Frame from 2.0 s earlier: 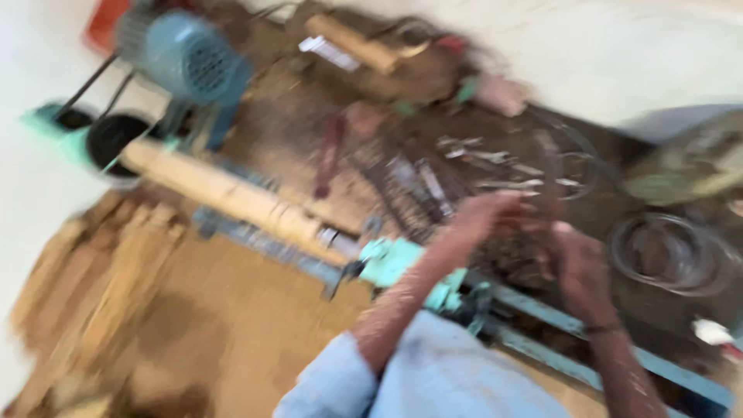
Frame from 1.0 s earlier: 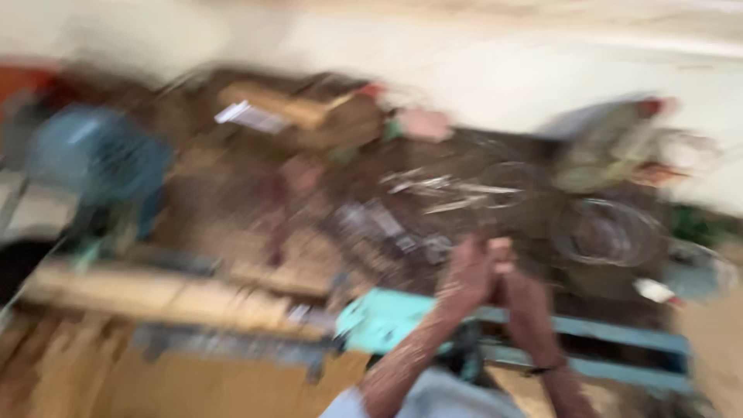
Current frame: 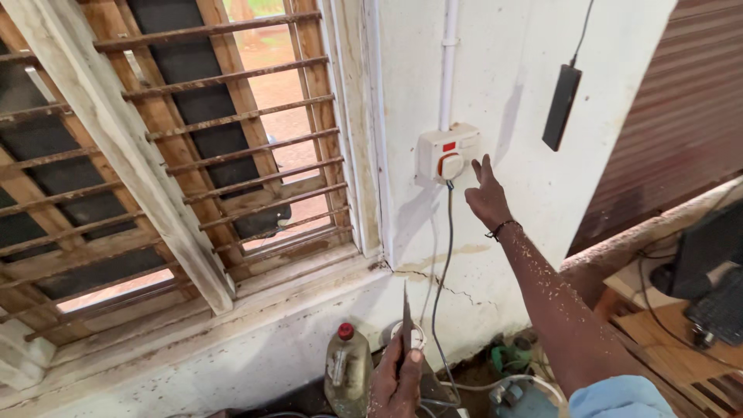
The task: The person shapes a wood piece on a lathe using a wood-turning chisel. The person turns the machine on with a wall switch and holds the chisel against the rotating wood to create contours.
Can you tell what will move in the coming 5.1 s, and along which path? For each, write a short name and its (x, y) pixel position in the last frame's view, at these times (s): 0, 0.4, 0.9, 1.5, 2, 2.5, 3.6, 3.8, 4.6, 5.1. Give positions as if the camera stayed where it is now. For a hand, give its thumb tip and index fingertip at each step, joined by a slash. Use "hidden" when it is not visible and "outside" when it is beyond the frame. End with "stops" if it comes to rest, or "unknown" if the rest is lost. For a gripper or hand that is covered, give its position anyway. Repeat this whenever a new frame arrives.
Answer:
rusty broad pointed chisel: (406, 331) (382, 322) (328, 365) outside outside outside outside outside outside hidden
left hand: (412, 347)/(407, 328) (386, 340)/(393, 320) (303, 405)/(340, 416) outside outside outside outside outside outside outside
right hand: (473, 196)/(490, 159) (453, 189)/(470, 157) (363, 364)/(350, 363) outside outside outside outside outside outside outside

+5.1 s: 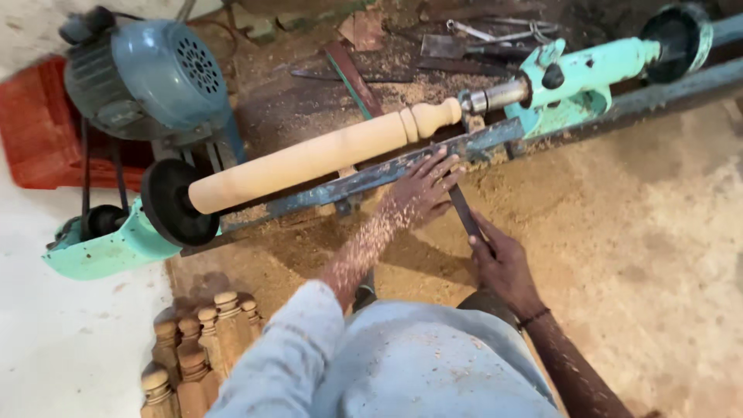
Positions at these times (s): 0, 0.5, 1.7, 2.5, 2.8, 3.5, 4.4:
dark flat turning chisel: (462, 207) (443, 197) (458, 186) (466, 175) (463, 180) (449, 195) (436, 198)
left hand: (449, 205)/(461, 168) (436, 191)/(447, 155) (436, 188)/(444, 155) (435, 183)/(442, 151) (435, 184)/(443, 152) (434, 186)/(444, 154) (427, 177)/(444, 151)
right hand: (471, 241)/(473, 212) (446, 234)/(453, 206) (479, 219)/(473, 193) (493, 202)/(480, 179) (486, 212)/(477, 186) (461, 231)/(462, 202) (435, 230)/(445, 205)

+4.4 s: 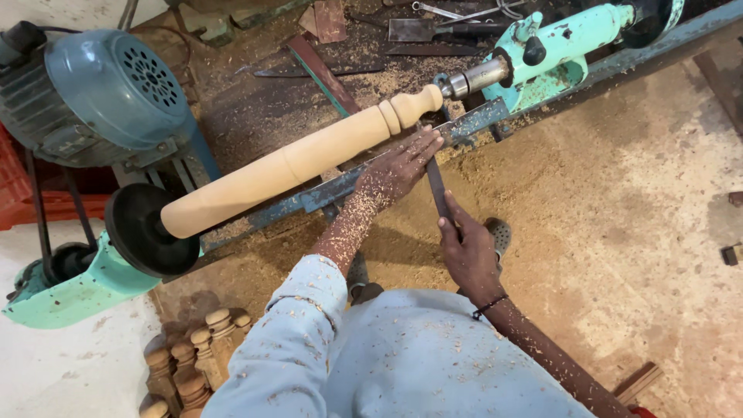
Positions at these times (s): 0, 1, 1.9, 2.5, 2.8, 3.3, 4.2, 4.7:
dark flat turning chisel: (438, 187) (454, 172) (468, 161) (462, 172) (456, 179) (452, 182) (454, 180) (464, 172)
left hand: (424, 166)/(441, 137) (432, 168)/(440, 137) (435, 169)/(440, 137) (437, 168)/(445, 136) (436, 167)/(445, 135) (434, 164)/(447, 134) (433, 159)/(449, 130) (439, 163)/(447, 132)
right hand: (442, 222)/(449, 193) (481, 207)/(472, 180) (500, 185)/(485, 162) (486, 206)/(479, 178) (472, 213)/(471, 186) (462, 214)/(464, 187) (463, 214)/(467, 185) (484, 201)/(477, 175)

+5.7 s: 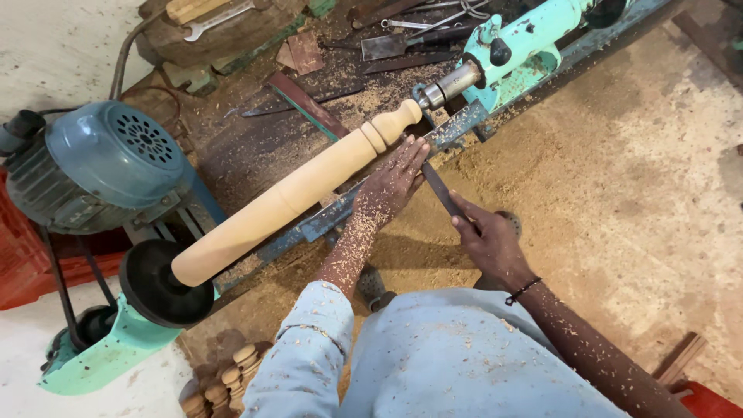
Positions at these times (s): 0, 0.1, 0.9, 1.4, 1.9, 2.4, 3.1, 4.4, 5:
dark flat turning chisel: (440, 190) (438, 191) (440, 189) (437, 191) (449, 183) (454, 175) (448, 181) (456, 173) (444, 185)
right hand: (454, 221)/(453, 193) (451, 222)/(451, 193) (455, 220)/(453, 193) (448, 220)/(448, 193) (467, 209)/(459, 183) (482, 198)/(469, 175) (468, 207)/(459, 180) (483, 194)/(468, 173) (461, 215)/(455, 189)

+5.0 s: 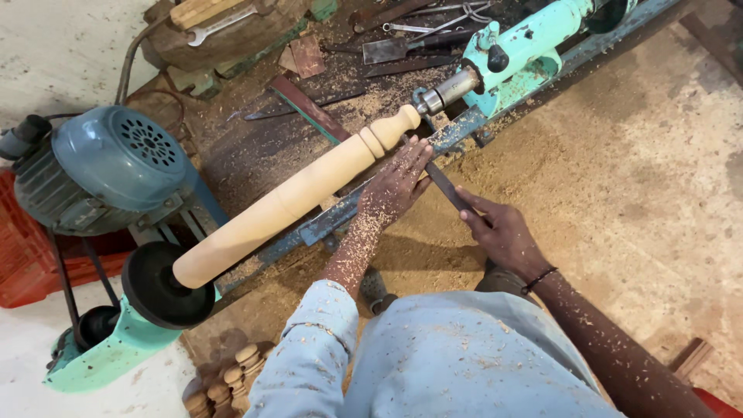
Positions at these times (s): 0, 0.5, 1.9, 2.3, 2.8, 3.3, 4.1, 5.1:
left hand: (431, 178)/(428, 145) (426, 179)/(430, 145) (434, 179)/(427, 142) (433, 177)/(429, 141) (431, 175)/(431, 141) (424, 172)/(433, 141) (417, 166)/(435, 139) (418, 168)/(435, 140)
right hand: (463, 216)/(457, 190) (449, 223)/(450, 194) (477, 205)/(465, 176) (463, 214)/(459, 183) (449, 221)/(452, 188) (440, 223)/(447, 192) stops

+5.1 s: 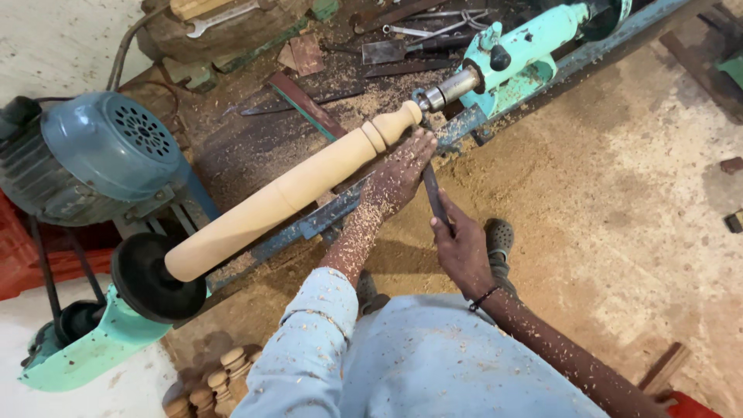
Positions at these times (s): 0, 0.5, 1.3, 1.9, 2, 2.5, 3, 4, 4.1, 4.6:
dark flat turning chisel: (433, 190) (435, 187) (449, 180) (438, 187) (436, 187) (430, 190) (427, 191) (436, 187) stops
left hand: (414, 166)/(432, 139) (415, 168)/(431, 139) (428, 172)/(428, 140) (420, 171)/(429, 138) stops
right hand: (434, 222)/(441, 191) (439, 219)/(446, 187) (466, 209)/(458, 179) (445, 217)/(447, 188) (443, 217)/(447, 188) (432, 221)/(441, 192) (429, 224)/(439, 193) (444, 216)/(446, 186) (439, 219)/(444, 190) (435, 226)/(444, 194)

